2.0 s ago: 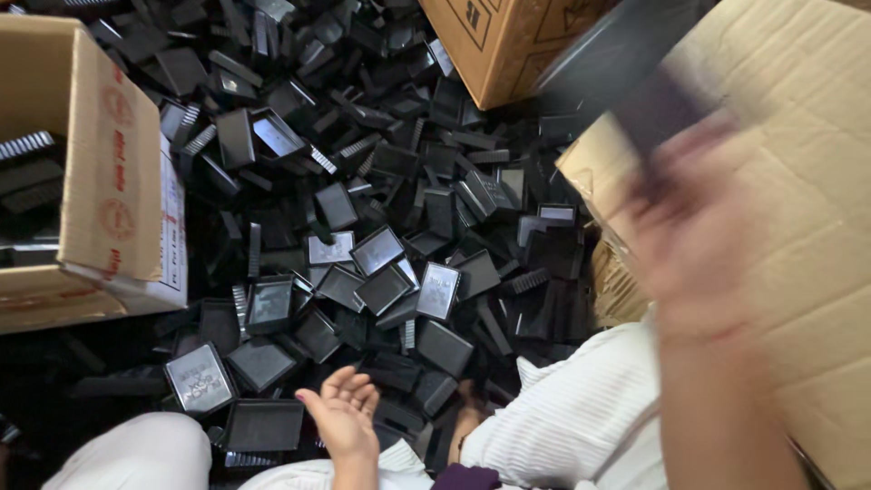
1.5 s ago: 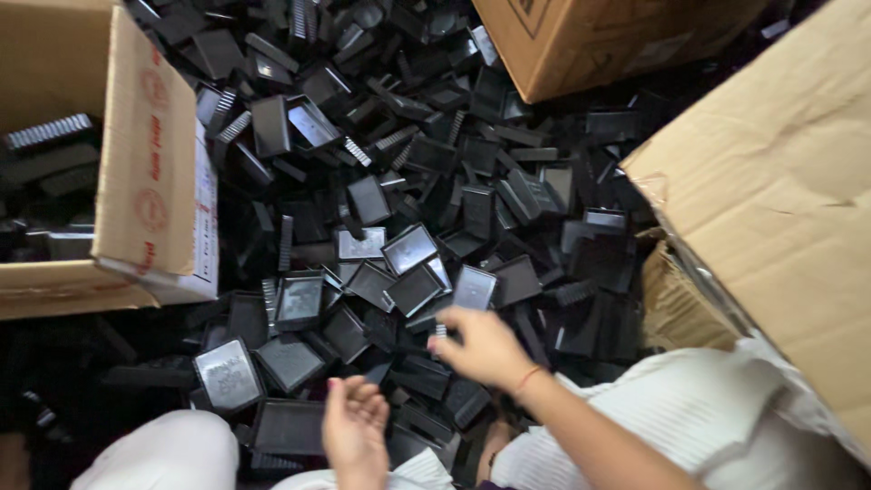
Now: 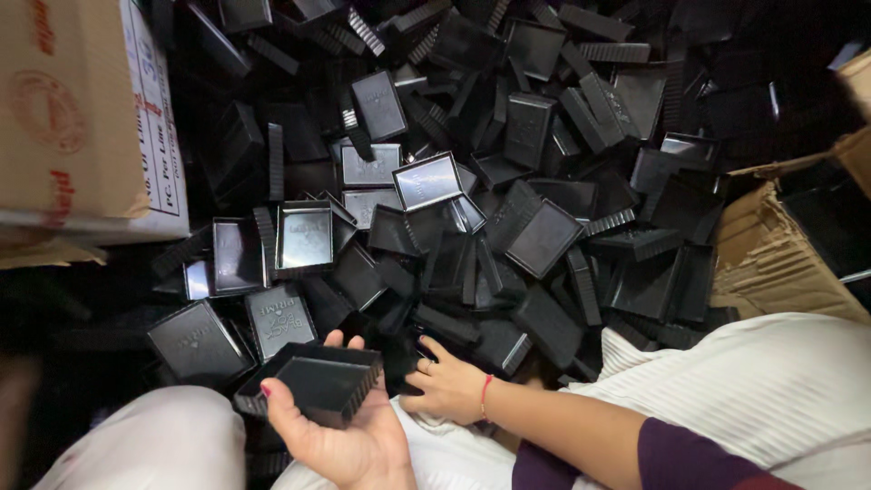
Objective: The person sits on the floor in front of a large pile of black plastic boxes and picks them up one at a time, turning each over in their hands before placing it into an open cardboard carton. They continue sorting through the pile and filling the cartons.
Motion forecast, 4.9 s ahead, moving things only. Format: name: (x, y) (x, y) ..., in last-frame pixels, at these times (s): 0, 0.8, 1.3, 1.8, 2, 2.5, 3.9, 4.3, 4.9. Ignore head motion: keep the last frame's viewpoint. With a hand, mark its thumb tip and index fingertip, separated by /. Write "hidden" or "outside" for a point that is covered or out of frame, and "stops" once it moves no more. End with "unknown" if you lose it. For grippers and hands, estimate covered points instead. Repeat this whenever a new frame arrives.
black plastic box half: (321, 381) (368, 356) (425, 319) (489, 360) (493, 355) (493, 358) hidden hidden hidden
black plastic box lid: hidden hidden (573, 120) (541, 341) (558, 342) (523, 343) hidden hidden hidden
black plastic box half: hidden hidden hidden hidden hidden (512, 287) (512, 287) (505, 278) (372, 348)
left hand: (263, 390)/(305, 349) (321, 353)/(343, 331) (387, 303)/(403, 296) (504, 364)/(479, 301) (520, 374)/(474, 299) (524, 373)/(479, 303) (353, 347)/(413, 323) (447, 319)/(451, 322) (372, 326)/(336, 328)
right hand: (435, 408)/(406, 404) (418, 278)/(418, 277) (541, 166)/(550, 139) (544, 385)/(535, 317) (575, 370)/(554, 316) (556, 375)/(523, 334) unknown

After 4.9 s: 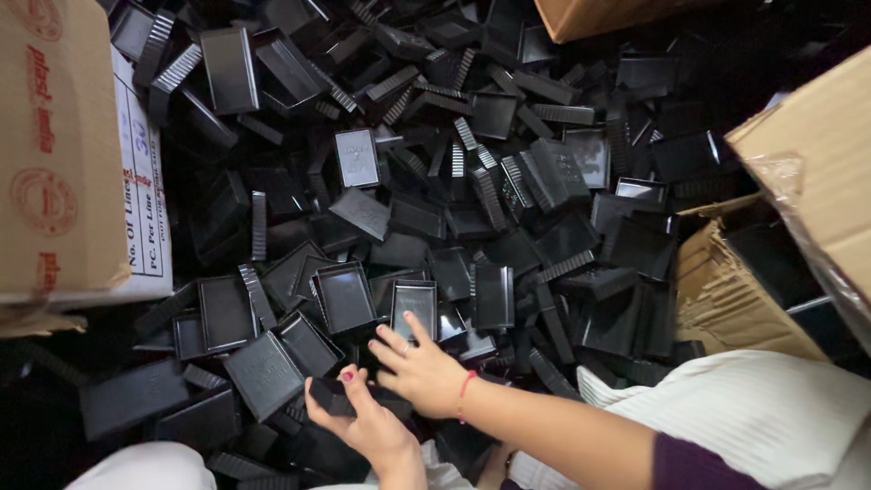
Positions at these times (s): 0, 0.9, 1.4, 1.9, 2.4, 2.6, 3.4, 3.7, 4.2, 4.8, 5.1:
black plastic box half: (347, 399) (381, 380) (412, 382) (415, 379) (417, 375) (434, 373) (523, 435) (521, 458) (484, 453) hidden hidden
black plastic box lid: hidden hidden hidden hidden (471, 207) (542, 122) (571, 417) (536, 434) (490, 443) hidden hidden
left hand: (347, 377)/(314, 379) (371, 362)/(352, 359) (370, 365)/(365, 352) (379, 361)/(374, 350) (381, 356)/(383, 346) (404, 345)/(406, 334) (508, 443)/(490, 375) (522, 453)/(492, 381) (432, 401)/(451, 397) (305, 396)/(334, 391) (380, 417)/(351, 413)
right hand: (403, 384)/(386, 367) (432, 308)/(424, 296) (433, 290)/(430, 281) (434, 315)/(417, 305) (459, 219)/(468, 207) (530, 141)/(547, 118) (566, 453)/(552, 392) (557, 477)/(529, 425) (503, 488)/(494, 437) unknown

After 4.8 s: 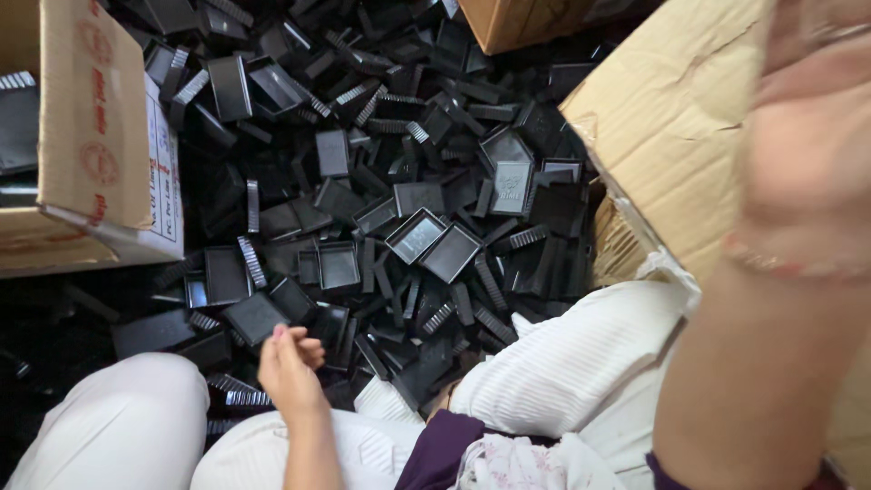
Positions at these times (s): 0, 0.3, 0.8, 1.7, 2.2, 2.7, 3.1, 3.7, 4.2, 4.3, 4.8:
black plastic box half: hidden hidden hidden (387, 343) (415, 345) (419, 341) (419, 342) (421, 357) (548, 52) hidden hidden
black plastic box lid: hidden hidden hidden (417, 283) (444, 320) (429, 322) (431, 326) (427, 351) (555, 37) hidden hidden
left hand: (278, 329)/(304, 332) (344, 357)/(321, 357) (357, 391)/(346, 387) (366, 323)/(384, 305) (407, 342)/(401, 299) (426, 346)/(404, 309) (436, 348)/(411, 305) (388, 332)/(398, 323) (311, 329)/(349, 326) (302, 330)/(331, 329) (398, 361)/(394, 350)
right hand: (820, 11)/outside (453, 246)/(452, 229) (391, 398)/(373, 380) (446, 296)/(442, 266) (452, 344)/(446, 300) (446, 344)/(428, 315) (454, 344)/(436, 315) (432, 380)/(424, 339) (588, 150)/(574, 123) (815, 4)/outside (460, 251)/(462, 238)

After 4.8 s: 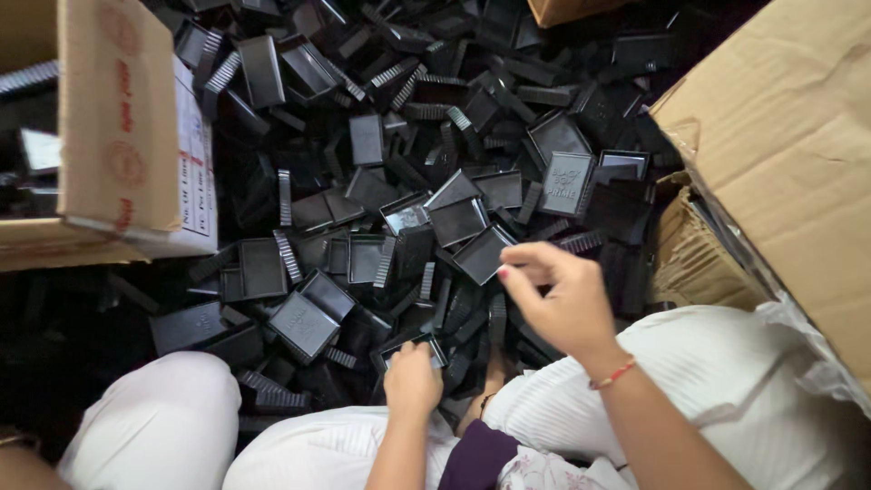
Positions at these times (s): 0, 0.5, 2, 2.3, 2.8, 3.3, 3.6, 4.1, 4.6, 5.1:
black plastic box half: (412, 354) (420, 330) (347, 352) (384, 336) (449, 362) (438, 357) (435, 362) (856, 39) hidden hidden
black plastic box lid: hidden hidden hidden (483, 166) (471, 348) (452, 348) (444, 357) (857, 26) hidden hidden
black plastic box half: hidden hidden hidden hidden (477, 265) (477, 265) (477, 265) (477, 265) (471, 267) (438, 381)
left hand: (427, 366)/(423, 354) (426, 340)/(420, 335) (312, 343)/(343, 327) (374, 319)/(377, 316) (459, 371)/(443, 314) (457, 372)/(438, 328) (402, 346)/(422, 332) (353, 330)/(399, 326) (410, 330)/(427, 339) (416, 330)/(401, 309)
right hand: (502, 270)/(504, 254) (468, 306)/(479, 269) (424, 317)/(406, 293) (488, 200)/(497, 152) (476, 377)/(464, 331) (465, 384)/(453, 342) (454, 400)/(454, 363) (706, 125)/(703, 95) (465, 285)/(466, 264) (449, 355)/(449, 340)

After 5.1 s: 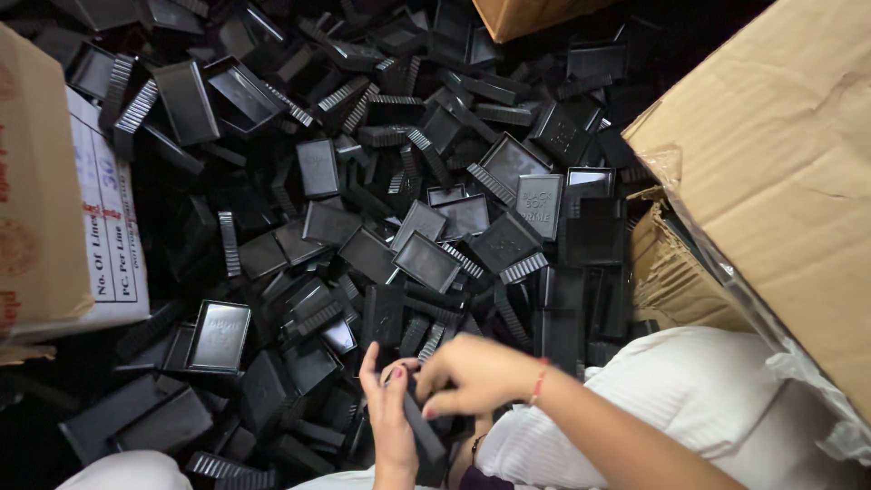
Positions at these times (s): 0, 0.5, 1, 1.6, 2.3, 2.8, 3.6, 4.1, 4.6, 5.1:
black plastic box half: (422, 422) (437, 411) (437, 412) (436, 412) (445, 411) (469, 267) hidden hidden hidden hidden
black plastic box lid: (509, 246) (506, 259) (450, 424) (460, 392) (451, 408) (489, 274) hidden hidden hidden hidden
black plastic box half: hidden hidden hidden hidden hidden hidden (395, 387) (376, 357) (267, 439) (358, 408)
black plastic box half: hidden hidden hidden hidden hidden hidden hidden (465, 341) (607, 168) (577, 182)
left hand: (394, 371)/(374, 346) (406, 382)/(397, 359) (433, 406)/(394, 340) (433, 401)/(409, 345) (422, 391)/(417, 363) (311, 390)/(370, 364) (408, 398)/(394, 386) (390, 369)/(379, 363) (222, 440)/(256, 396) (314, 403)/(357, 367)
right hand: (435, 399)/(432, 381) (516, 268)/(506, 257) (471, 463)/(445, 377) (465, 421)/(456, 363) (459, 441)/(436, 379) (512, 323)/(515, 303) (462, 405)/(463, 388) (455, 379)/(452, 378) (494, 296)/(502, 260) (453, 371)/(454, 366)

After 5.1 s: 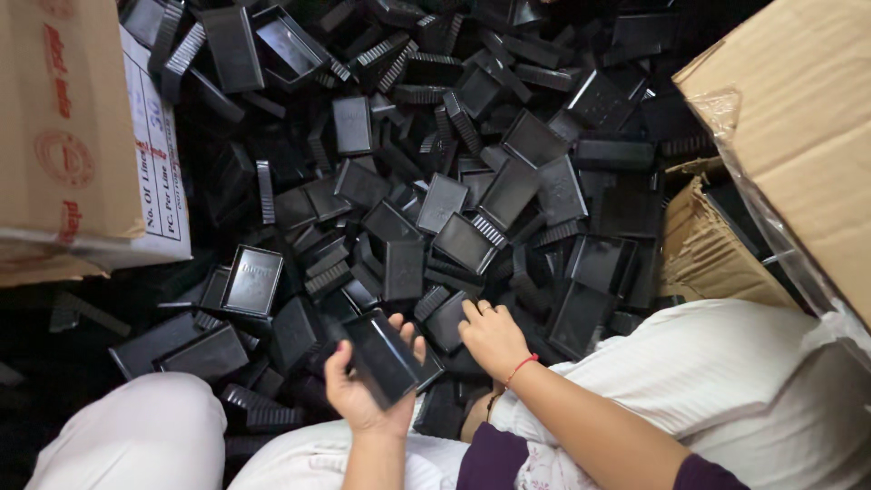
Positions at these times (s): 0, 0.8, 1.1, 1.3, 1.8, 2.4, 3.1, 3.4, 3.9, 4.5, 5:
black plastic box half: (380, 358) (467, 376) (473, 364) (447, 340) (352, 356) (483, 373) (472, 365) (463, 355) (445, 365) (789, 41) hidden
black plastic box lid: (452, 321) (483, 313) (488, 335) hidden hidden hidden hidden hidden hidden hidden hidden
black plastic box lid: hidden hidden hidden hidden (441, 360) (517, 340) (489, 350) (476, 345) (452, 355) (811, 23) hidden
left hand: (338, 349)/(380, 321) (443, 364)/(452, 320) (491, 403)/(469, 316) (452, 362)/(423, 302) (302, 352)/(339, 323) (469, 375)/(472, 315) (469, 376)/(452, 311) (465, 371)/(448, 316) (420, 355)/(424, 323) (320, 333)/(366, 325) (399, 334)/(382, 336)
right hand: (470, 336)/(471, 332) (514, 313)/(497, 293) (493, 332)/(479, 310) (488, 327)/(480, 309) (441, 379)/(416, 356) (506, 360)/(522, 280) (502, 376)/(478, 334) (490, 379)/(474, 337) (473, 401)/(464, 345) (801, 222)/(790, 163) (505, 286)/(504, 263)

